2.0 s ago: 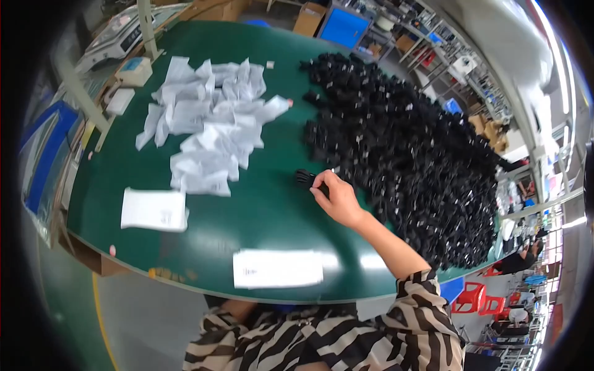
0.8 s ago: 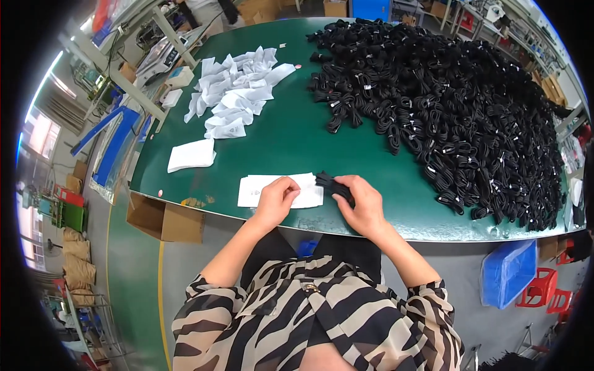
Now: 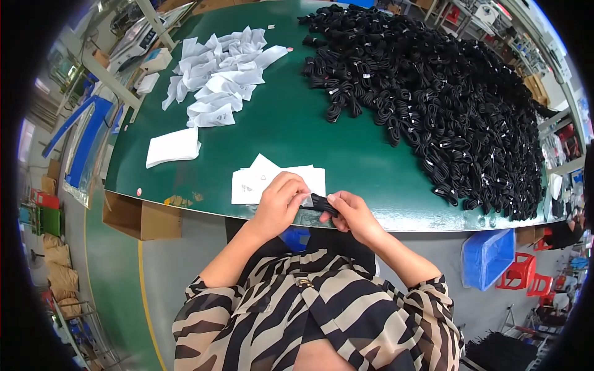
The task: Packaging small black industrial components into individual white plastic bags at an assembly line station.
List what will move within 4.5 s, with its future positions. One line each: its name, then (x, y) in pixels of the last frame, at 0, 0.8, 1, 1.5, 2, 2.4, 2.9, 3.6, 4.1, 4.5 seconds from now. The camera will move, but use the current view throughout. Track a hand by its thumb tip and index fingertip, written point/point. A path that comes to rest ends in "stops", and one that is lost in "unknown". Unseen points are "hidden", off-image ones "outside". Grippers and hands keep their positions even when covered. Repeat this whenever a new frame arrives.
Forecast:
white plastic bag: (277, 178) (271, 125) (235, 96) (246, 87) stops
coiled black cable: hidden (337, 98) (342, 103) (345, 165) (321, 193) (330, 183) (324, 169) hidden hidden hidden
white plastic bag: hidden (277, 187) (277, 187) (273, 187) (273, 183) (277, 170) (308, 178) (287, 143) (260, 121) (260, 121)
coiled black cable: hidden hidden hidden hidden hidden hidden hidden hidden (358, 161) (327, 197)
left hand: (304, 197)/(306, 194) (253, 111)/(261, 110) (231, 103)/(228, 99) (305, 193)/(303, 188) (305, 192)/(303, 188) (311, 185)/(308, 181) (313, 166)/(306, 167) (267, 117)/(273, 120) (306, 192)/(305, 184) (298, 190)/(297, 187)
right hand: (330, 195)/(327, 208) (329, 122)/(332, 116) (330, 119)/(336, 107) (341, 173)/(343, 161) (327, 201)/(325, 188) (329, 199)/(326, 184) (325, 182)/(335, 169) (359, 139)/(361, 129) (362, 169)/(362, 163) (332, 203)/(329, 187)

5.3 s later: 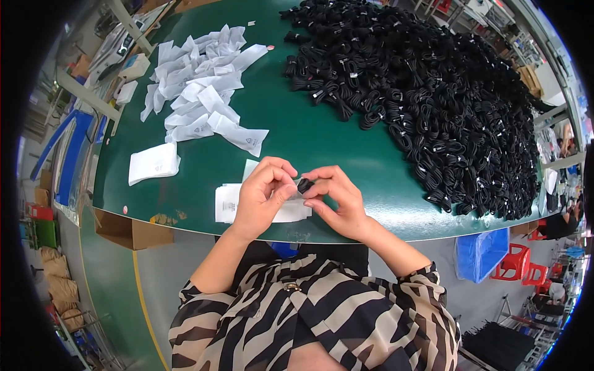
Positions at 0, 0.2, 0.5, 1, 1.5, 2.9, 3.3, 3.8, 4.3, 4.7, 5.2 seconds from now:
white plastic bag: (283, 188) (298, 192) (267, 152) (230, 158) stops
coiled black cable: hidden hidden hidden (355, 133) (318, 205) hidden hidden hidden hidden hidden hidden
white plastic bag: hidden hidden (265, 203) (259, 201) (262, 202) (244, 135) (247, 139) stops
coiled black cable: hidden hidden hidden hidden hidden (390, 135) (361, 161) (333, 178) (319, 218) (319, 201) hidden
white plastic bag: hidden hidden hidden hidden hidden (261, 204) (258, 202) (260, 203) (261, 196) (290, 207) (289, 185)
left hand: (295, 188)/(291, 189) (300, 178)/(298, 180) (235, 123)/(239, 125) (290, 209)/(290, 200) (286, 206)/(285, 202) (215, 121)/(217, 117) (289, 208)/(289, 198) (289, 209)/(288, 206) (295, 215)/(296, 212) (301, 206)/(296, 200) (274, 161)/(279, 162)
right hand: (308, 201)/(311, 190) (303, 201)/(303, 190) (355, 138)/(348, 121) (358, 143)/(360, 130) (319, 213)/(322, 198) (383, 143)/(389, 132) (367, 171)/(359, 149) (341, 188)/(343, 174) (319, 213)/(318, 216) (313, 217)/(324, 196) (307, 199)/(307, 179)

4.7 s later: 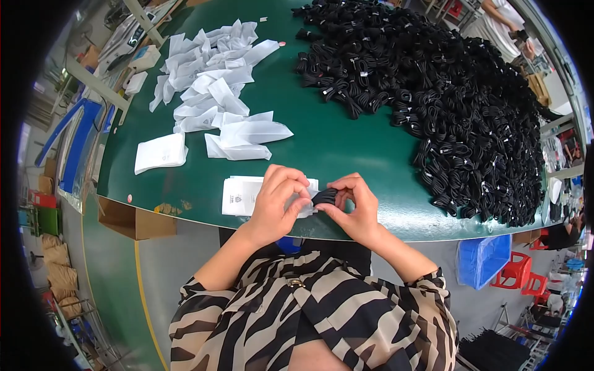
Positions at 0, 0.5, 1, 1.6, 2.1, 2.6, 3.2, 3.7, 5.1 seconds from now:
white plastic bag: (295, 201) (295, 180) (239, 107) (239, 107) (239, 107) (239, 107) (239, 107) hidden hidden
coiled black cable: hidden hidden (349, 117) (326, 201) (322, 207) (325, 209) (318, 194) hidden hidden
white plastic bag: hidden hidden (267, 195) (266, 197) (270, 196) (271, 195) (291, 211) (253, 101) hidden
coiled black cable: hidden hidden hidden hidden hidden hidden hidden (424, 174) (346, 188)
left hand: (307, 200)/(302, 195) (282, 154)/(287, 155) (292, 198)/(292, 186) (292, 198)/(290, 196) (290, 198)/(289, 196) (300, 206)/(300, 204) (294, 183)/(290, 182) (227, 77)/(230, 76) (299, 205)/(298, 202)
right hand: (318, 212)/(330, 192) (314, 193)/(314, 174) (347, 125)/(357, 114) (331, 212)/(334, 197) (329, 218)/(330, 201) (325, 215)/(324, 200) (321, 208)/(329, 191) (419, 184)/(425, 170) (342, 198)/(348, 176)

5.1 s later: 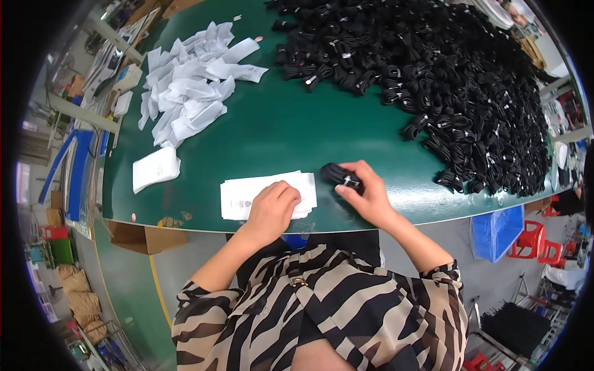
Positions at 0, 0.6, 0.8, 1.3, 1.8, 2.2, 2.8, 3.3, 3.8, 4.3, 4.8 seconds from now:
coiled black cable: (342, 177) (322, 209) (329, 207) (323, 201) hidden hidden hidden hidden hidden hidden hidden
white plastic bag: (264, 196) (265, 198) (277, 215) (298, 202) (307, 196) (230, 108) stops
coiled black cable: (415, 127) (415, 127) (415, 127) (415, 127) (415, 127) (421, 128) (328, 199) (326, 207) (318, 213) hidden hidden
white plastic bag: hidden hidden hidden hidden hidden (278, 193) (261, 198) (263, 199) (294, 214) (218, 126) (205, 127)
coiled black cable: hidden hidden hidden hidden hidden hidden hidden hidden hidden (427, 146) (354, 169)
left hand: (296, 201)/(294, 198) (298, 203)/(296, 201) (303, 206)/(301, 205) (299, 189)/(295, 189) (298, 175)/(299, 176) (253, 163)/(250, 149) (296, 201)/(294, 197) (299, 208)/(298, 204) (300, 204)/(295, 201) (190, 117)/(194, 117) (294, 199)/(293, 193)
right hand: (339, 188)/(342, 165) (320, 220)/(320, 199) (320, 218)/(323, 200) (323, 206)/(336, 188) (310, 212)/(312, 198) (399, 135)/(410, 131) (335, 199)/(331, 189) (330, 191)/(326, 202) (317, 226)/(317, 207) (428, 151)/(432, 134) (358, 180)/(360, 164)

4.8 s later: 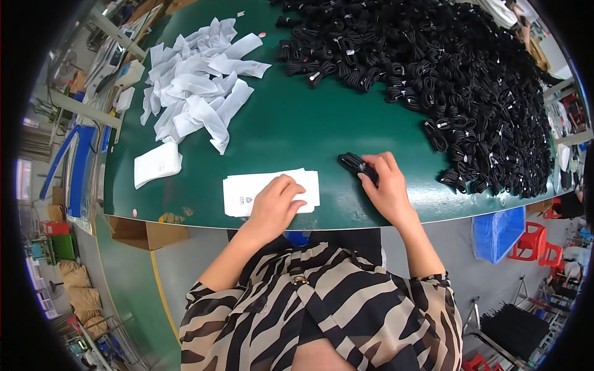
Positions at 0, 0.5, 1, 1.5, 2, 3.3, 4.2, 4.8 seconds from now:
coiled black cable: (358, 167) (330, 200) (330, 201) hidden hidden hidden hidden hidden
white plastic bag: (266, 193) (266, 192) (284, 180) (309, 192) (246, 119) stops
coiled black cable: (434, 135) (434, 135) (434, 135) (434, 135) (433, 135) (326, 212) hidden hidden
white plastic bag: hidden hidden hidden hidden (281, 191) (272, 195) (247, 141) (247, 141)
coiled black cable: hidden hidden hidden hidden hidden (436, 128) (414, 134) (322, 196)
left hand: (298, 196)/(298, 190) (300, 198)/(298, 196) (308, 200)/(304, 197) (308, 183)/(303, 183) (247, 157)/(243, 145) (309, 207)/(309, 204) (295, 196)/(296, 188) (295, 195)/(292, 193)
right hand: (362, 178)/(365, 162) (340, 205)/(331, 195) (329, 207)/(330, 196) (314, 208)/(314, 195) (429, 141)/(441, 134) (330, 217)/(325, 205) (423, 139)/(428, 127) (326, 205)/(332, 192)

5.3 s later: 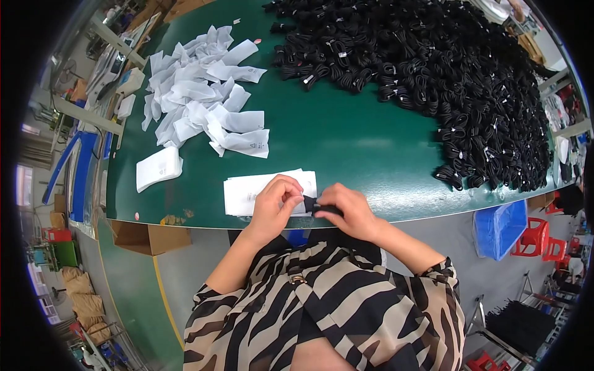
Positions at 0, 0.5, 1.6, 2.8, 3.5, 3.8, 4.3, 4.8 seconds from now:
white plastic bag: (266, 194) (266, 186) (222, 123) (220, 119) hidden hidden hidden hidden
coiled black cable: (448, 177) (448, 177) (445, 172) (325, 209) hidden hidden hidden hidden
white plastic bag: hidden hidden (269, 195) (268, 201) (222, 130) (201, 155) stops
coiled black cable: hidden hidden hidden hidden hidden (440, 168) (331, 194) (329, 210)
white plastic bag: hidden hidden hidden hidden (280, 195) (280, 195) (267, 194) (272, 194)
left hand: (300, 199)/(296, 198) (298, 197)/(294, 197) (194, 115)/(195, 110) (305, 203)/(304, 202) (188, 118)/(192, 109) (245, 157)/(244, 142) (296, 200)/(295, 196) (305, 207)/(304, 206)
right hand: (321, 215)/(322, 197) (322, 222)/(318, 216) (449, 175)/(450, 159) (330, 219)/(332, 201) (432, 162)/(435, 152) (439, 178)/(448, 165) (344, 188)/(338, 185) (329, 197)/(325, 210)

